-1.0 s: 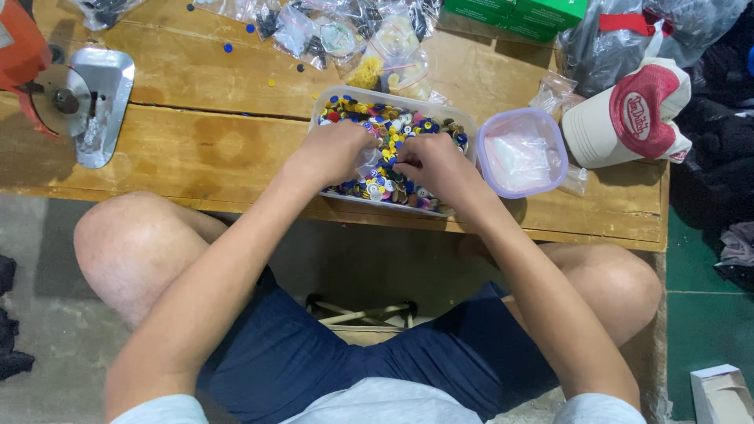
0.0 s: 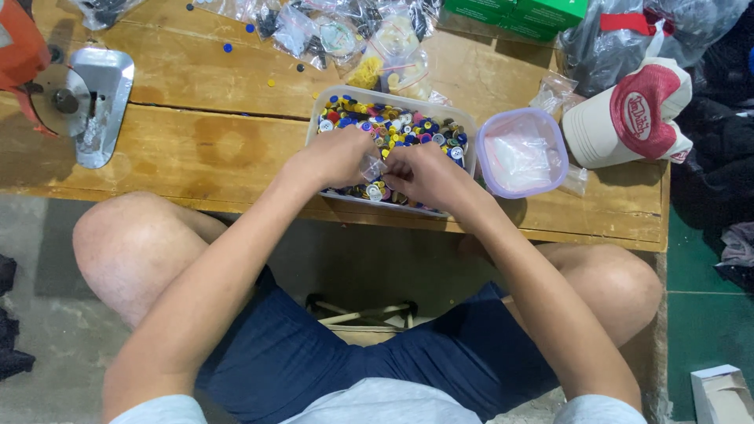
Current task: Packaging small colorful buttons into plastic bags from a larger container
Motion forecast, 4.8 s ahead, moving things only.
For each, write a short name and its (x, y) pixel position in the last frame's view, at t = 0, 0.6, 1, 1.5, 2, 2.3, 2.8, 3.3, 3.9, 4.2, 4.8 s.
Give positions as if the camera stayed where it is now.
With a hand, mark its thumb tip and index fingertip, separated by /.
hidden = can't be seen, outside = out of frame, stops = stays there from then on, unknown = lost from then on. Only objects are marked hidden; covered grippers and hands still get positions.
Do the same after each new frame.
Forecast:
small clear plastic bag: (371, 167) (373, 155) (379, 129) (372, 112) (384, 141) (385, 139) (369, 113) (374, 162) (375, 129) (373, 124) (375, 120)
small blue button: hidden hidden (401, 145) (414, 124) (399, 138) (389, 141) hidden hidden hidden hidden hidden
small blue button: hidden hidden hidden hidden hidden hidden hidden hidden (401, 137) (399, 130) (403, 122)
left hand: (366, 180)/(372, 169) (372, 170)/(376, 158) (391, 149)/(392, 139) (403, 137)/(387, 116) (396, 156)/(382, 148) (404, 152)/(390, 152) (394, 132)/(372, 116) (369, 172)/(376, 153) (389, 136)/(389, 128) (389, 128)/(390, 125) (392, 126)/(394, 119)
right hand: (389, 182)/(385, 172) (390, 162)/(386, 155) (395, 151)/(385, 137) (416, 126)/(405, 117) (407, 136)/(393, 120) (395, 137)/(396, 122) (407, 163)/(400, 153) (396, 171)/(394, 163) (403, 145)/(404, 136) (398, 139)/(394, 125) (400, 127)/(395, 116)

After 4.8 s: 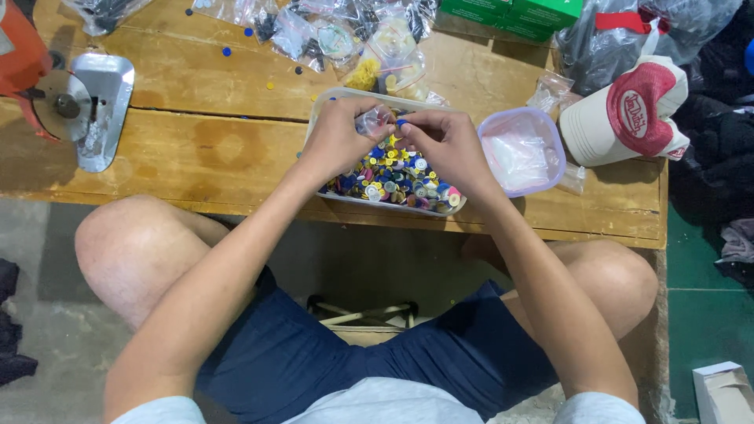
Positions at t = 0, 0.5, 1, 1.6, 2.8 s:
small clear plastic bag: (372, 121) (378, 129) (380, 165) (369, 155) (377, 152)
small blue button: (401, 122) (417, 126) (424, 169) (436, 157) hidden
left hand: (390, 126)/(392, 120) (405, 132)/(411, 122) (416, 174)/(420, 166) (396, 167)/(401, 156) (406, 169)/(380, 152)
right hand: (397, 128)/(393, 117) (417, 132)/(411, 119) (427, 172)/(419, 160) (442, 161)/(434, 151) (426, 165)/(422, 157)

